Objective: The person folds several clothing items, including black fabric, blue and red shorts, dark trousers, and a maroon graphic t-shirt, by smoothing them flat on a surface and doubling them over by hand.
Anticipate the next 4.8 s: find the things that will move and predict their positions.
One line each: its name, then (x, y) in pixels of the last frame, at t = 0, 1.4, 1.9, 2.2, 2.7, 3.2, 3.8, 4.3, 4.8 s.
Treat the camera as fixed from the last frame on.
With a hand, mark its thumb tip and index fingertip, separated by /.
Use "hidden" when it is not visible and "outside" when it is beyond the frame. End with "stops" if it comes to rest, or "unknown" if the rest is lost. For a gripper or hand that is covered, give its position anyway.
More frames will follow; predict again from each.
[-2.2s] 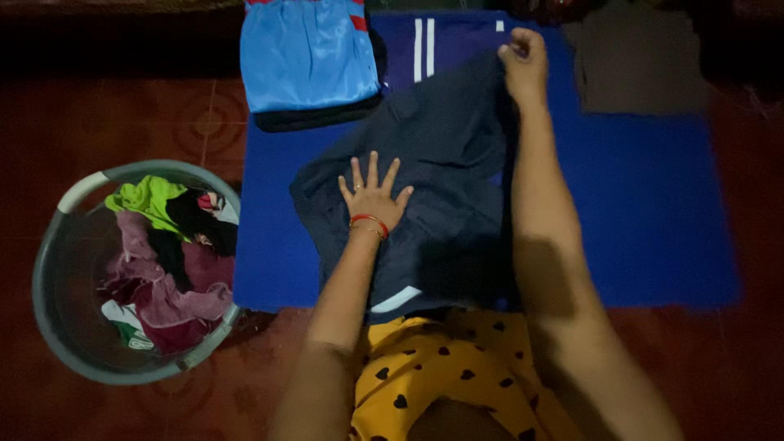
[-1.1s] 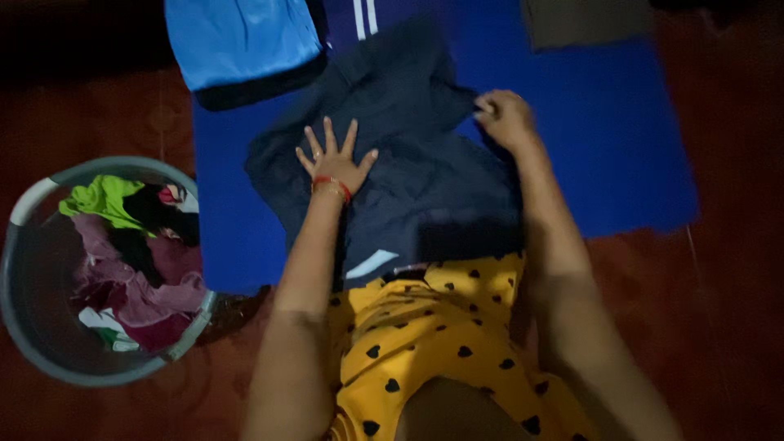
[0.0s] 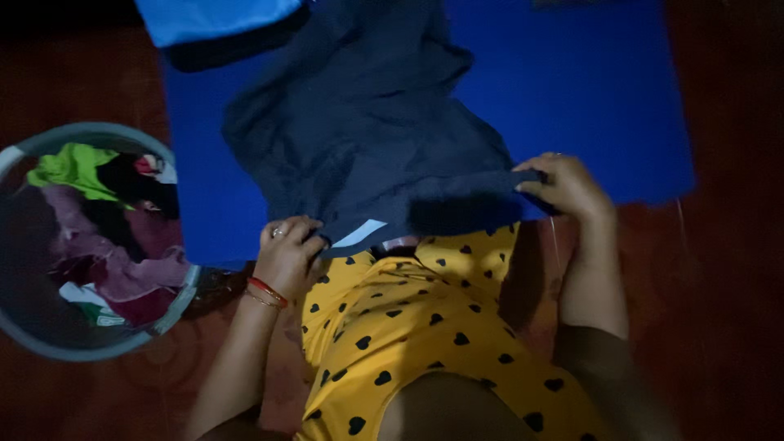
dark navy shorts: (365, 132) (350, 56) (356, 42) (341, 29) (371, 133) (374, 130) (370, 134) (366, 141) (370, 144)
left hand: (319, 260)/(322, 242) (219, 135)/(203, 114) (175, 63)/(173, 35) (186, 115)/(186, 96) (271, 224)/(275, 216) (378, 180)/(367, 147) (267, 143)/(248, 151) (238, 160)/(227, 162) (236, 173)/(237, 146)
right hand: (517, 193)/(513, 168) outside outside (553, 13)/(544, 6) (512, 142)/(497, 148) (400, 155)/(395, 126) (435, 110)/(435, 97) (435, 65)/(445, 42) (455, 63)/(451, 42)

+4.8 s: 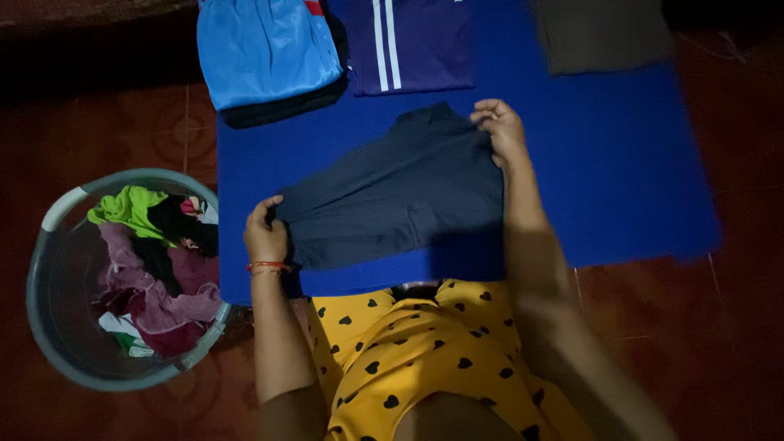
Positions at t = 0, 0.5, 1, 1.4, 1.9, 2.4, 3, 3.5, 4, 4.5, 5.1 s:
left hand: (273, 222)/(277, 198) (337, 195)/(328, 171) (346, 197)/(332, 172) (346, 197)/(332, 172) (346, 197)/(331, 173) (345, 195)/(331, 172) (347, 191)/(328, 164) (436, 258)/(431, 207) (373, 241)/(356, 210) (298, 221)/(266, 223) (290, 222)/(277, 223)
right hand: (479, 124)/(475, 106) (452, 129)/(462, 118) (453, 119)/(473, 127) (455, 133)/(454, 129) (481, 92)/(493, 83) (455, 117)/(466, 105) (473, 96)/(483, 75) (456, 174)/(463, 147) (444, 192)/(444, 167) (363, 206)/(362, 173) (409, 118)/(410, 91)

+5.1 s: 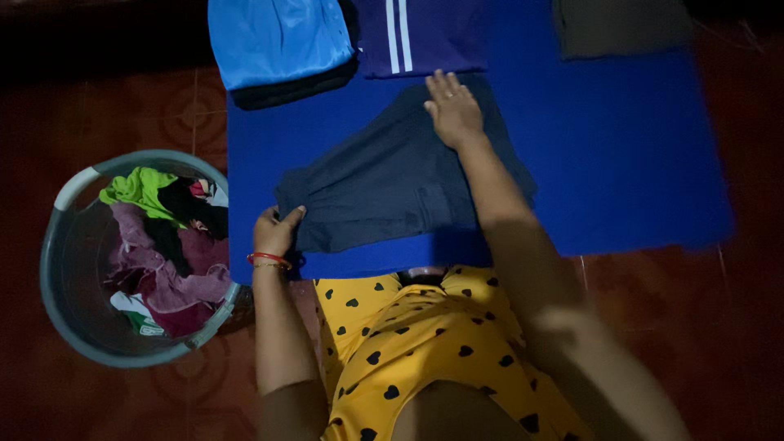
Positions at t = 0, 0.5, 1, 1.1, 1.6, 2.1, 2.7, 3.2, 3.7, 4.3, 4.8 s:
dark navy shorts: (410, 174) (415, 165) (439, 158) (443, 153) (449, 153) (448, 151) (449, 154) (452, 162) (399, 153) (387, 171) (391, 165)
left hand: (302, 208)/(288, 209) (309, 200)/(304, 176) (449, 146)/(418, 109) (474, 157)/(442, 118) (441, 167)/(439, 141) (462, 192)/(452, 150) (438, 136)/(426, 110) (422, 130)/(391, 120) (341, 143)/(336, 153) (353, 175)/(331, 167) (347, 148)/(335, 154)
right hand: (424, 104)/(426, 77) (362, 188)/(357, 157) (483, 107)/(453, 105) (512, 105)/(475, 108) (474, 129)/(487, 84) (436, 151)/(436, 125) (462, 164)/(467, 147) (458, 201)/(494, 167) (451, 155)/(468, 112) (419, 151)/(436, 130) (419, 124)/(435, 115)

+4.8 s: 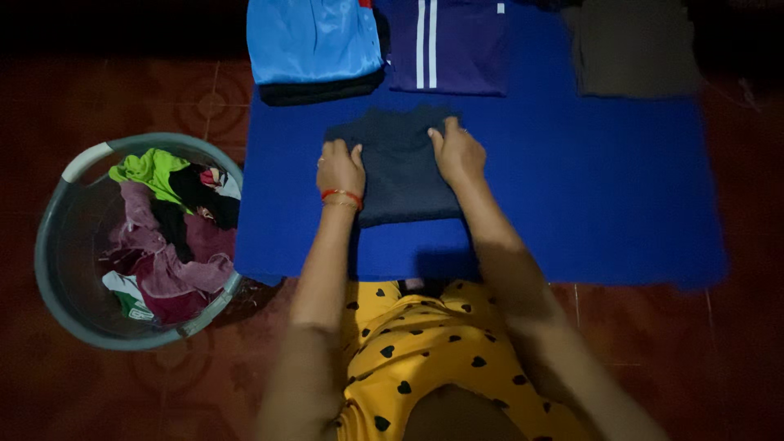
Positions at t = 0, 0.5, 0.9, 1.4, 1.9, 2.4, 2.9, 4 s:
dark navy shorts: (399, 165) (397, 162) (396, 161) (401, 166) (316, 17) outside (312, 7) (322, 19)
maroon graphic t-shirt: (175, 260) (175, 260) (175, 260) (175, 260) (175, 260) (175, 260) (175, 260) (139, 250)
left hand: (359, 145)/(346, 149) (398, 155)/(388, 126) (394, 158)/(387, 130) (362, 170)/(347, 144) (251, 20)/outside (251, 16)/outside outside (205, 209)/(165, 215)
right hand: (431, 129)/(447, 123) (408, 152)/(410, 122) (408, 154)/(406, 128) (436, 163)/(444, 129) (384, 7)/outside outside outside (231, 196)/(204, 172)

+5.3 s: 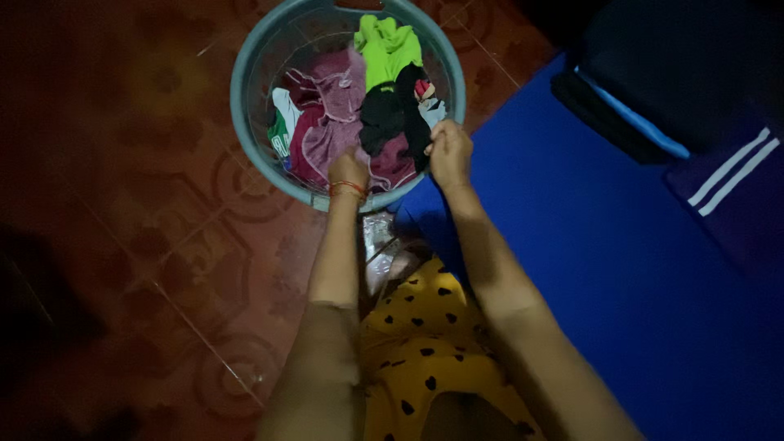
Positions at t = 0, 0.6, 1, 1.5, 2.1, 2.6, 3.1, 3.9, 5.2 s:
maroon graphic t-shirt: (349, 147) (384, 155) (417, 109) (582, 205) (601, 275) (617, 282) (727, 348) (658, 300) (746, 334)
left hand: (357, 157)/(353, 150) (351, 142)/(363, 147) (358, 150)/(359, 135) (449, 186)/(442, 147) (522, 254)/(521, 234) (569, 259)/(562, 243) (681, 172)/(682, 182) (524, 222)/(513, 205) (714, 302)/(712, 307)
right hand: (443, 133)/(434, 136) (387, 188)/(403, 130) (394, 107)/(417, 72) (603, 144)/(593, 122) (698, 317)/(692, 310) (691, 335)/(701, 328) outside (598, 340)/(605, 328) (570, 355)/(576, 357)

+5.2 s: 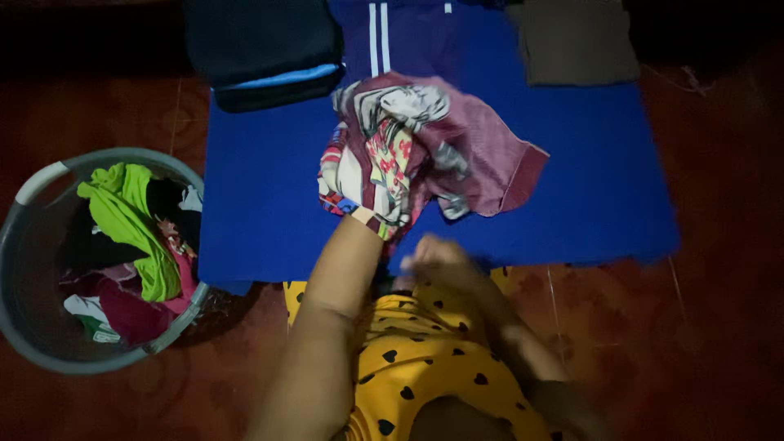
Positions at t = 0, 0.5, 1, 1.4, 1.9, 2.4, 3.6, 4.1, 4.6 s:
maroon graphic t-shirt: (423, 149) (418, 154) (413, 182) (367, 199) (397, 178) (396, 152) (369, 174) (363, 172) (385, 165)
left hand: (409, 146)/(409, 150) (391, 133)/(398, 135) (275, 162)/(291, 158) (259, 157)/(274, 156) (269, 142)/(298, 142) (186, 125)/(231, 102) (271, 179)/(281, 174) (280, 198)/(275, 188) (325, 211)/(311, 173)
right hand: (411, 259)/(421, 256) (431, 163)/(430, 149) (528, 157)/(511, 146) (503, 167)/(481, 160) (546, 116)/(520, 102) (566, 118)/(559, 98) (504, 163)/(500, 163) (479, 166)/(491, 184) (550, 155)/(542, 149)

